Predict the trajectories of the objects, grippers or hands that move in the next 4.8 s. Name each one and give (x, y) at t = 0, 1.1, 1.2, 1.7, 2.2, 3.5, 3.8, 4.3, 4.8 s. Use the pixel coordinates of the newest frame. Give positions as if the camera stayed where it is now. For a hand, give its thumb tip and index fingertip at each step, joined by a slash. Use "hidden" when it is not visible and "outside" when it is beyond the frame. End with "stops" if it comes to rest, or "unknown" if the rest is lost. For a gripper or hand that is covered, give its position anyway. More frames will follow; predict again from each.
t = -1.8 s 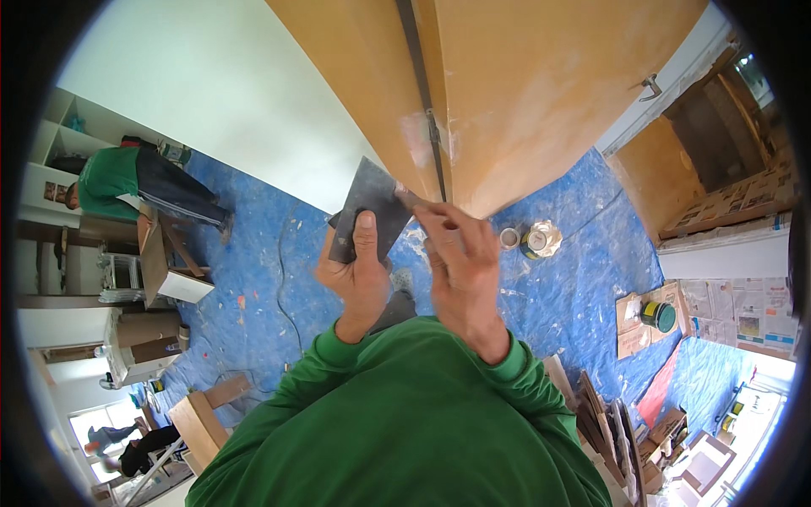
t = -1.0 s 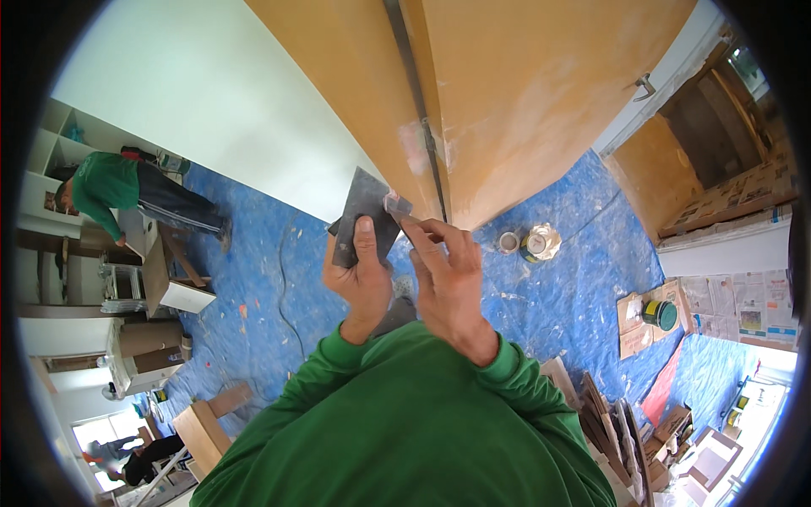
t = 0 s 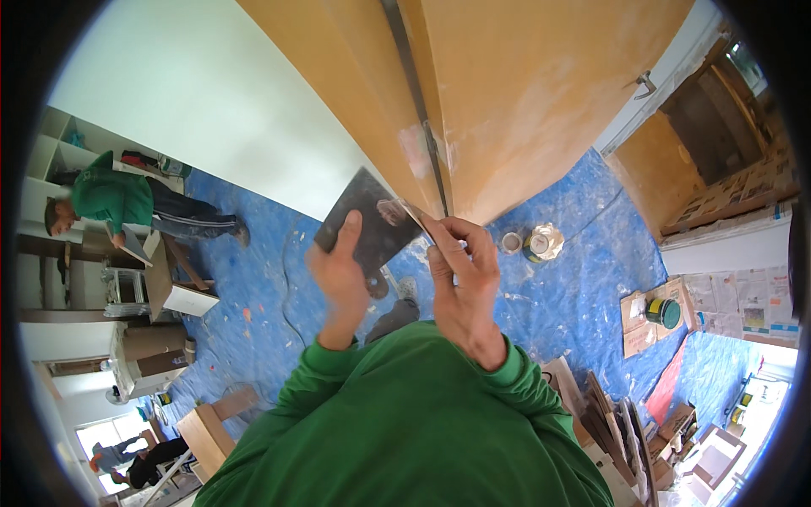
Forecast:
dark metal scraper plate: (370, 222) (422, 222) (425, 222) (408, 256) (396, 237) (423, 211) (353, 204) (334, 252) (344, 283)
speckled gray metal scraper plate: (419, 224) (472, 244) (474, 241) (480, 249) (461, 251) (398, 234) (343, 227) (326, 216) (325, 248)
wooden-handled putty knife: (376, 283) hidden hidden (390, 307) (391, 298) (411, 295) (452, 288) (439, 220) (422, 188)
left hand: (356, 214)/(365, 210) (427, 234)/(423, 225) (433, 235)/(428, 225) (410, 243)/(417, 241) (378, 217)/(394, 210) (371, 225)/(386, 216) (318, 215)/(333, 201) (309, 200)/(324, 192) (301, 246)/(310, 233)
right hand: (428, 251)/(423, 220) (494, 231)/(488, 226) (498, 227)/(492, 222) (484, 261)/(483, 234) (474, 273)/(453, 253) (405, 291)/(406, 265) (456, 278)/(444, 272) (440, 217)/(435, 216) (406, 192)/(409, 163)

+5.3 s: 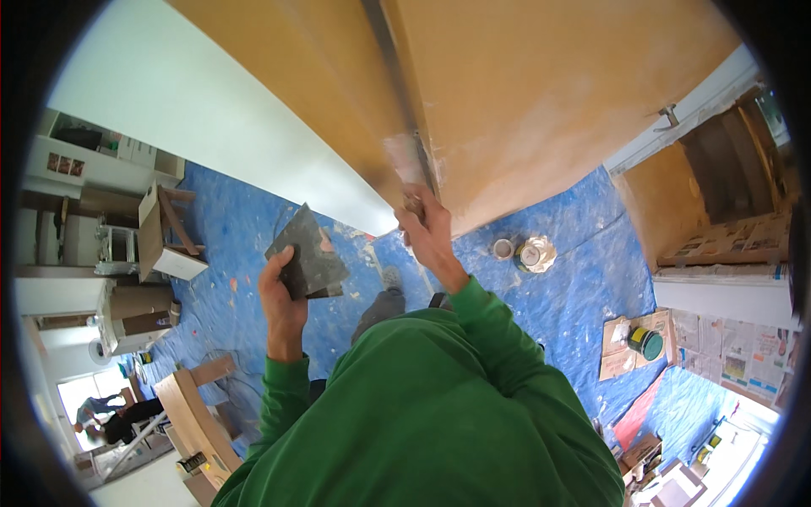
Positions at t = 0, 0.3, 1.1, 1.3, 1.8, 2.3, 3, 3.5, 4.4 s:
speckled gray metal scraper plate: (308, 253) (324, 214) (331, 221) (337, 226) (341, 247) (304, 246) (300, 245) (307, 247) (312, 247)
wooden-handled putty knife: (412, 207) (424, 236) (400, 247) (403, 248) (411, 245) (423, 192) (422, 171) (427, 186) (426, 150)
left hand: (287, 247)/(295, 238) (313, 216)/(310, 211) (334, 229)/(319, 232) (340, 235)/(323, 239) (347, 250)/(332, 257) (300, 250)/(296, 258) (296, 251)/(292, 261) (302, 251)/(299, 261) (306, 253)/(304, 259)
right hand: (401, 211)/(405, 190) (428, 233)/(412, 223) (405, 228)/(384, 231) (406, 226)/(384, 231) (420, 222)/(390, 231) (437, 179)/(414, 187) (429, 152)/(415, 157) (435, 167)/(421, 175) (441, 139)/(424, 145)

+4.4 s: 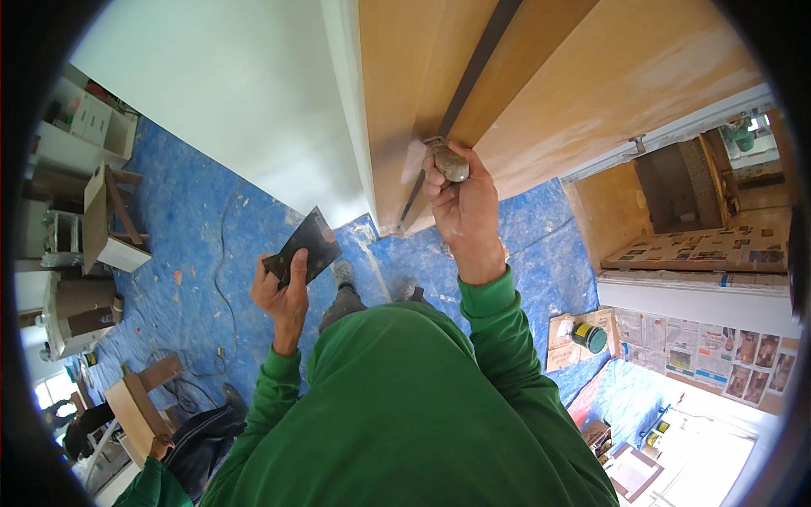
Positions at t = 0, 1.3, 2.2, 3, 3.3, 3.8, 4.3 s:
dark metal scraper plate: hidden (356, 290) (319, 298) (319, 299) (322, 302) (395, 285) (400, 291)
speckled gray metal scraper plate: (305, 247) (347, 236) (308, 248) (308, 250) (311, 252) (392, 230) (390, 237)
wooden-handled putty knife: (445, 158) (459, 225) (423, 174) (440, 181) (422, 181) (422, 217) (463, 241)
left hand: (300, 254)/(295, 260) (329, 226)/(344, 219) (291, 243)/(306, 237) (293, 245)/(305, 240) (296, 247)/(309, 241) (368, 220)/(383, 218) (374, 228)/(383, 222)
right hand: (462, 150)/(443, 153) (468, 224)/(449, 215) (423, 187)/(426, 168) (439, 188)/(442, 165) (425, 191)/(429, 167) (425, 254)/(427, 214) (466, 259)/(462, 229)

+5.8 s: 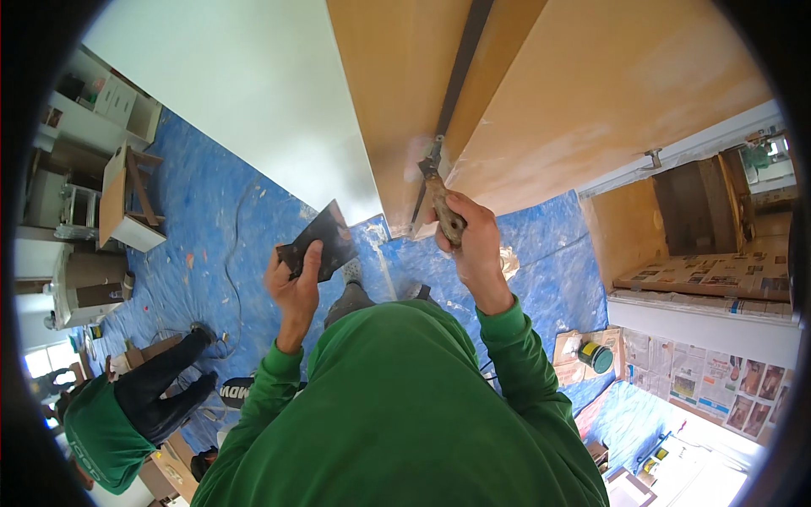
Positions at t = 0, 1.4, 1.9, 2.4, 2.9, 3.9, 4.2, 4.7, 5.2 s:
dark metal scraper plate: hidden (357, 284) (339, 287) (298, 314) (302, 308) (326, 301) (321, 308) (308, 292) (333, 257)
speckled gray metal scraper plate: (319, 242) (353, 235) (334, 230) (284, 266) (292, 259) (315, 246) (309, 256) (303, 239) (337, 206)
wooden-handled putty knife: (440, 200) (433, 238) (443, 209) (420, 180) (418, 196) (424, 218) (420, 207) (426, 205) (421, 253)
left hand: (317, 245)/(312, 248) (341, 224)/(352, 223) (315, 221)/(328, 214) (266, 261)/(277, 253) (276, 252)/(287, 245) (299, 239)/(309, 231) (292, 248)/(302, 240) (287, 229)/(299, 222) (324, 200)/(327, 195)
right hand: (457, 197)/(432, 198) (434, 255)/(433, 225) (440, 226)/(448, 195) (416, 198)/(429, 168) (416, 215)/(426, 186) (433, 222)/(421, 208) (426, 206)/(417, 194) (426, 211)/(429, 195) (431, 257)/(422, 235)

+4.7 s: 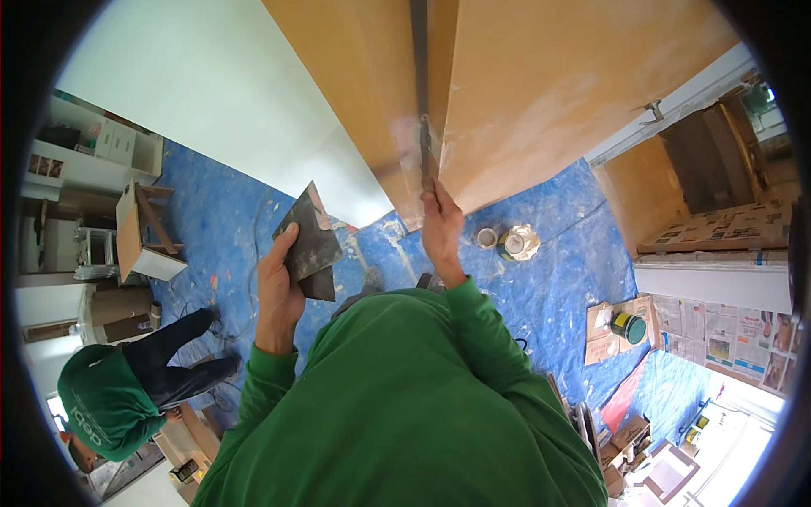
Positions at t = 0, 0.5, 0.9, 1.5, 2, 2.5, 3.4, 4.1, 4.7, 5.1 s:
dark metal scraper plate: (319, 285) (338, 246) (333, 237) hidden hidden hidden hidden hidden hidden hidden
speckled gray metal scraper plate: (308, 234) (335, 196) (332, 191) (277, 180) (283, 215) (287, 217) (293, 223) (298, 226) stops
wooden-handled putty knife: (430, 188) (424, 230) (400, 221) (424, 202) (406, 167) (416, 170) (424, 174) (419, 161) (414, 161) (425, 178)
left hand: (291, 227)/(303, 220) (321, 192)/(324, 188) (327, 189)/(324, 185) (268, 188)/(264, 184) (268, 215)/(269, 210) (272, 220)/(271, 212) (278, 225)/(278, 217) (283, 228)/(281, 218) (284, 229)/(284, 224) (286, 227)/(287, 223)
right hand: (430, 194)/(431, 177) (435, 233)/(423, 213) (411, 242)/(409, 208) (423, 216)/(424, 193) (410, 174)/(407, 158) (430, 166)/(412, 158) (437, 165)/(419, 163) (433, 148)/(414, 147) (428, 151)/(410, 151) (438, 167)/(420, 167)

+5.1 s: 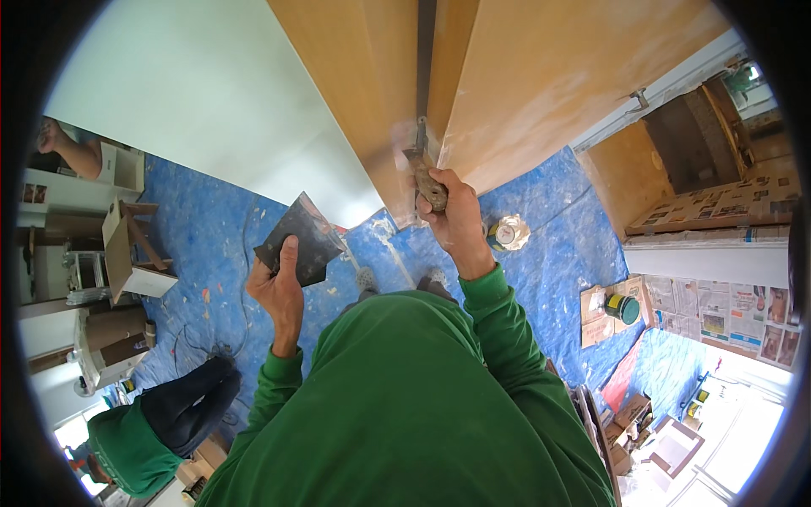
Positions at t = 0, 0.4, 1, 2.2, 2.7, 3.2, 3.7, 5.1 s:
dark metal scraper plate: hidden hidden (388, 270) (330, 291) (353, 269) hidden hidden hidden
speckled gray metal scraper plate: (302, 238) (303, 239) (387, 214) (312, 246) (337, 222) (341, 220) (315, 251) (312, 250)
wooden-handled putty knife: (426, 181) (415, 168) (428, 220) (412, 159) (437, 230) (409, 230) (434, 212) (423, 188)
left hand: (289, 240)/(288, 235) (290, 240)/(289, 234) (366, 203)/(377, 199) (295, 245)/(305, 234) (320, 218)/(324, 215) (339, 220)/(333, 221) (312, 255)/(307, 256) (300, 250)/(297, 245)
right hand: (438, 169)/(419, 170) (429, 158)/(410, 157) (433, 238)/(429, 199) (424, 154)/(410, 162) (451, 223)/(429, 216) (424, 223)/(402, 221) (446, 204)/(423, 200) (427, 180)/(416, 182)

